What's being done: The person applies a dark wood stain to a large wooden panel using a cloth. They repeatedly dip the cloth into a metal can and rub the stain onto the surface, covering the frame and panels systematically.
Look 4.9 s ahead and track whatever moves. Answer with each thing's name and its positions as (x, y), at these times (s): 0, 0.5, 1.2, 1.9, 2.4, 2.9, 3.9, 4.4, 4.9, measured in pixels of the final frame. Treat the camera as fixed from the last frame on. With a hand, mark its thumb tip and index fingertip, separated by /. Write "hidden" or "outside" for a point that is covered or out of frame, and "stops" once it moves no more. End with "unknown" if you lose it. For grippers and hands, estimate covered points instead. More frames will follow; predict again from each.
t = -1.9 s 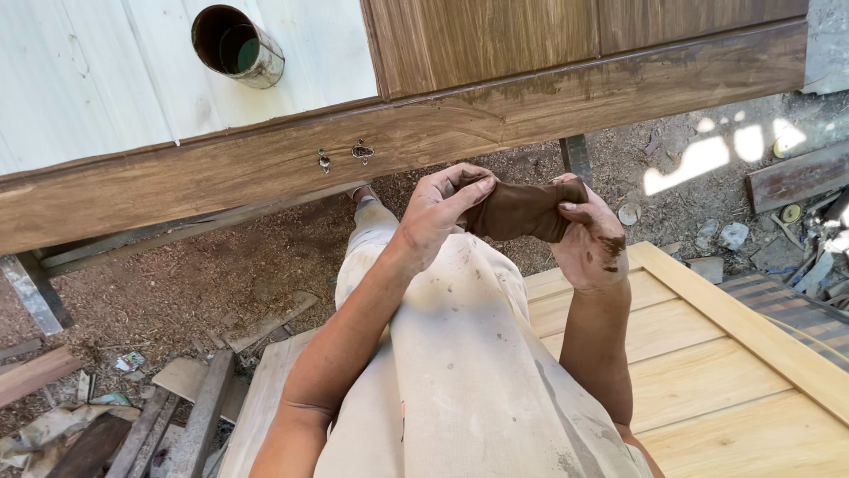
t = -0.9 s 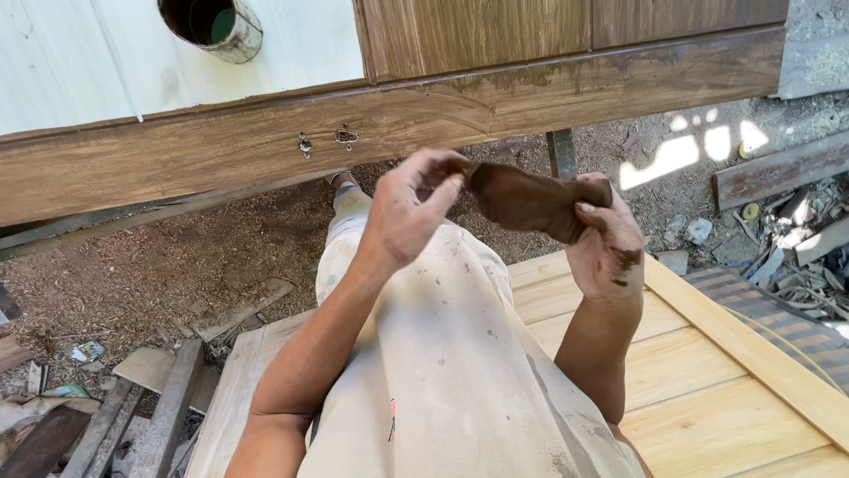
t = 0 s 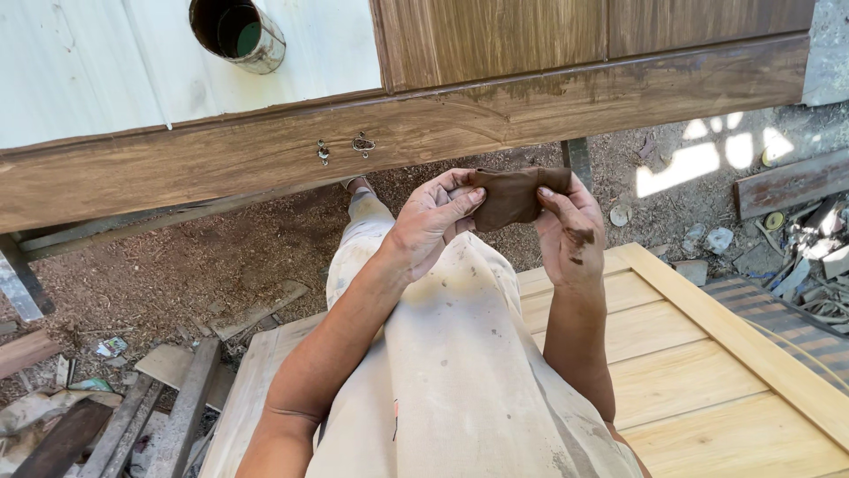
brown stain-soaked cloth: (515, 197) (516, 189) (504, 195) (496, 208) (484, 193) (382, 155) (253, 23) (253, 21) (243, 24)
left hand: (476, 192)/(483, 179) (474, 181)/(471, 161) (482, 199)/(487, 180) (482, 204)/(482, 182) (476, 214)/(468, 182) (381, 176)/(362, 156) (223, 109)/(200, 77) outside outside
right hand: (551, 192)/(544, 176) (553, 188)/(546, 172) (525, 191)/(519, 179) (513, 201)/(511, 185) (499, 190)/(494, 171) (398, 152)/(390, 138) (259, 27)/(261, 21) (252, 19)/(259, 19) (241, 12)/(245, 7)

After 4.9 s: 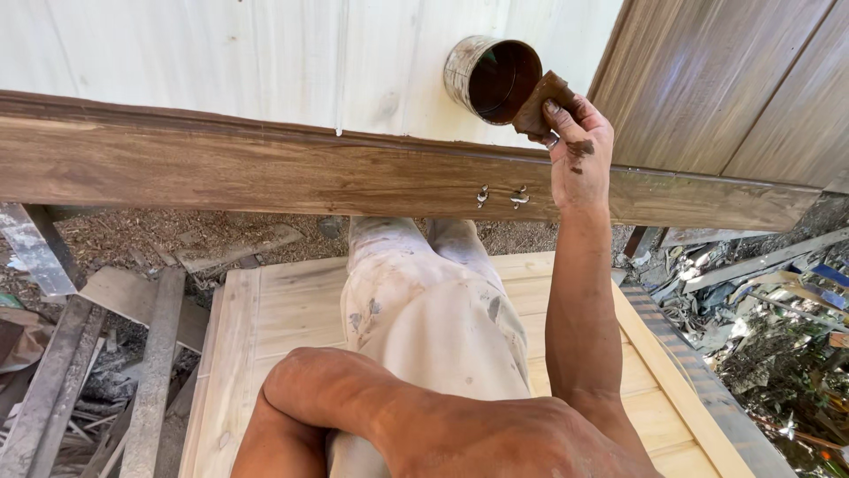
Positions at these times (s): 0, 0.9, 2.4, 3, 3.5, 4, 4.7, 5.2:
brown stain-soaked cloth: (543, 106) (545, 102) (493, 79) (554, 108) (532, 87) outside (537, 132) (560, 70)
open metal stain can: (494, 80) (494, 80) (498, 73) (487, 63) outside outside outside outside
left hand: outside outside (493, 122)/(460, 45) (485, 103)/(451, 28) (364, 8)/outside (356, 32)/outside (366, 2)/outside (379, 9)/(293, 5)
right hand: (554, 100)/(550, 85) (559, 101)/(555, 82) (500, 79)/(502, 69) (570, 114)/(558, 99) (549, 79)/(539, 69) outside (549, 137)/(548, 132) unknown

